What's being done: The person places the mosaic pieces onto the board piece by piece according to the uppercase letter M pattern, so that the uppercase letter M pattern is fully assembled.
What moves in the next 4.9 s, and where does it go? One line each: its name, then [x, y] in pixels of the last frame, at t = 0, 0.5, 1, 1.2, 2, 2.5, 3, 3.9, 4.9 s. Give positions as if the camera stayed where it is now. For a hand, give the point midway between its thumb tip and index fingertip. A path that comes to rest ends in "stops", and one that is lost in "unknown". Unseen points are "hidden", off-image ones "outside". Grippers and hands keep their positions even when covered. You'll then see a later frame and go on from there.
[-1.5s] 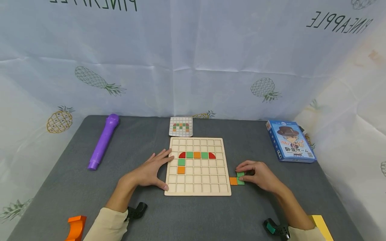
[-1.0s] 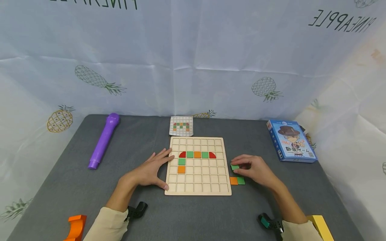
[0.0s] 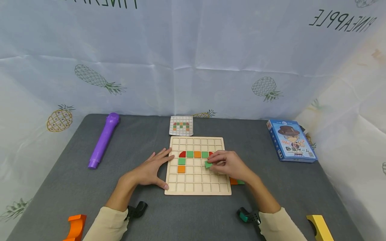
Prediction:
green square tile: [208, 165] [201, 163] [199, 162] stops
right hand: [209, 168] [200, 166] [198, 165] [197, 165] [196, 166] [197, 166] [197, 167] [214, 165] [240, 176]

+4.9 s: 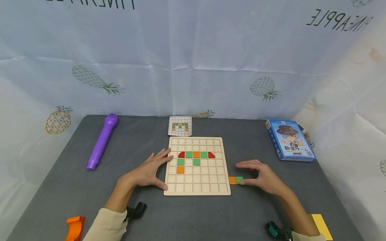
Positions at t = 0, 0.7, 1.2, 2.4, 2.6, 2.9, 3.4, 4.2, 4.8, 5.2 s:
green square tile: [239, 180] [239, 180] [239, 180] [240, 171] [237, 170] [232, 167] [223, 166] [214, 162] stops
right hand: [239, 176] [239, 180] [238, 181] [239, 174] [237, 173] [233, 171] [224, 169] [214, 165] stops

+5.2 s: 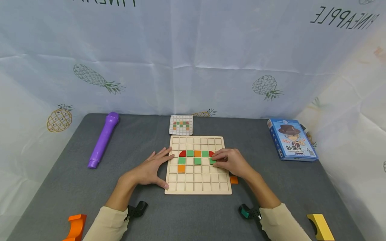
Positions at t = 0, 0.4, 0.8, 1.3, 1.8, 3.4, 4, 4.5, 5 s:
orange square tile: [234, 180] [234, 180] [234, 180] [234, 180] [234, 180] [234, 180] [234, 180] [235, 179] [231, 172]
right hand: [212, 164] [213, 165] [213, 166] [213, 165] [220, 164] [233, 183] [232, 183] [234, 183] [232, 176]

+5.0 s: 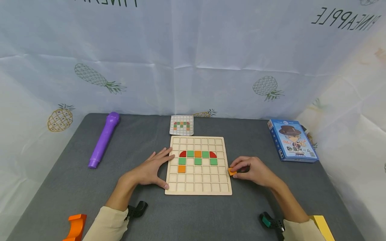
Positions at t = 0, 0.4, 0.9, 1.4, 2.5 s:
orange square tile: [232, 172] [227, 168] [220, 168] [217, 169] [214, 169]
right hand: [233, 177] [228, 172] [221, 171] [217, 173] [214, 174]

